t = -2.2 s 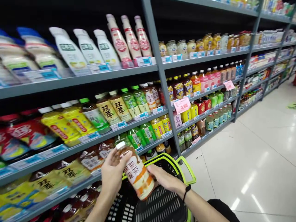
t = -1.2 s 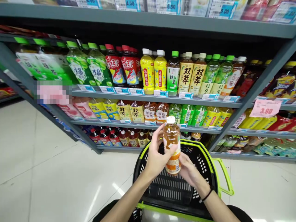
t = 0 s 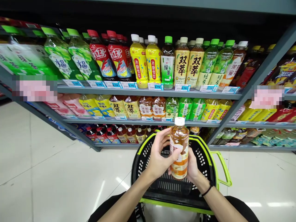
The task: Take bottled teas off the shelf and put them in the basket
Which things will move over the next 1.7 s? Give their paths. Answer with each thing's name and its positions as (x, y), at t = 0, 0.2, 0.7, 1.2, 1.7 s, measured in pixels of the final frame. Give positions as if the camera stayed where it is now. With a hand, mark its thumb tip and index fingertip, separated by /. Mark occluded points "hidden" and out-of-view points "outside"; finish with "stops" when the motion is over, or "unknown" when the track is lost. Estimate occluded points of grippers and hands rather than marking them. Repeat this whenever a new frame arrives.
jasmine honey tea bottle with white cap: (179, 149) (180, 149) (179, 149) (166, 144) (168, 142)
left hand: (179, 150)/(170, 130) (180, 149)/(171, 129) (179, 148)/(170, 129) (167, 132)/(164, 127) (167, 133)/(166, 130)
right hand: (183, 145)/(168, 158) (183, 145)/(168, 157) (183, 146)/(167, 156) (171, 156)/(164, 154) (171, 159)/(180, 143)

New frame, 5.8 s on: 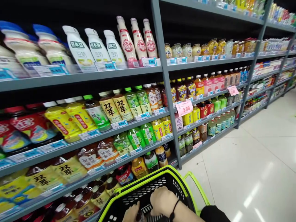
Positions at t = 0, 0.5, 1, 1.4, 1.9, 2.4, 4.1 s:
jasmine honey tea bottle with white cap: hidden outside outside outside outside outside (138, 215)
left hand: outside/(140, 205) outside/(135, 205) outside/(134, 208) outside/(135, 209) outside/(136, 210) outside/(136, 210) (154, 94)/(147, 86)
right hand: (151, 218)/(154, 201) (151, 218)/(153, 206) (152, 221)/(153, 211) outside/(153, 215) outside/(152, 217) outside outside/(145, 221)

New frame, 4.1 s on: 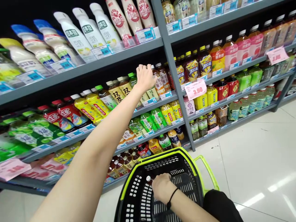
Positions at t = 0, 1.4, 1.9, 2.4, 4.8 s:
jasmine honey tea bottle with white cap: hidden (136, 170) (135, 183) (133, 183) (136, 181)
left hand: (156, 75)/(149, 67) (134, 155)/(132, 143) (134, 179)/(130, 165) (131, 184)/(126, 169) (124, 182)/(121, 167)

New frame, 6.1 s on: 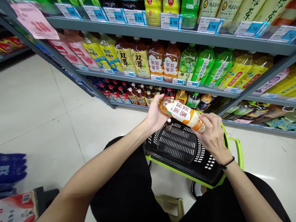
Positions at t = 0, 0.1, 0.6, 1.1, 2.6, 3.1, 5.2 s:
jasmine honey tea bottle with white cap: (182, 113) (183, 114) (179, 112) (183, 117) (188, 110) (182, 113) hidden
left hand: (164, 93)/(173, 98) (165, 93)/(175, 98) (164, 89)/(175, 88) (169, 92)/(173, 95) (166, 90)/(174, 91) (153, 83)/(172, 88) unknown
right hand: (195, 125)/(199, 116) (199, 125)/(200, 118) (190, 124)/(188, 122) (197, 124)/(184, 145) (207, 117)/(195, 120) (190, 132)/(204, 111) unknown

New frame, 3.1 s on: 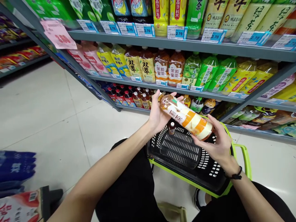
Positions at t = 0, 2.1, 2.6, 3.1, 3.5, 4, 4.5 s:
jasmine honey tea bottle with white cap: (186, 117) hidden hidden (185, 133) stops

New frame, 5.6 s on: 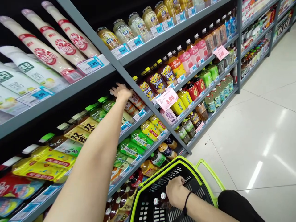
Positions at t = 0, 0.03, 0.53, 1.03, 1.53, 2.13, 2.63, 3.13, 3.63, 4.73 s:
jasmine honey tea bottle with white cap: hidden hidden (125, 94) (98, 112) (134, 203) (129, 210) (131, 208) (133, 207) (134, 209) (134, 210)
left hand: (134, 91)/(118, 84) (134, 91)/(118, 85) (137, 97)/(125, 92) (102, 110)/(80, 98) (115, 190)/(124, 184) (119, 208)/(120, 192) (124, 202)/(124, 188) (126, 199)/(126, 187) (128, 198)/(128, 188) (127, 198)/(129, 190)
right hand: (174, 200)/(173, 191) (174, 199)/(173, 191) (175, 199)/(173, 190) (180, 191)/(179, 187) (151, 181)/(148, 200) (134, 209)/(139, 212) (133, 208)/(141, 213) (134, 208)/(142, 215) (134, 210)/(143, 216) (135, 210)/(144, 216)

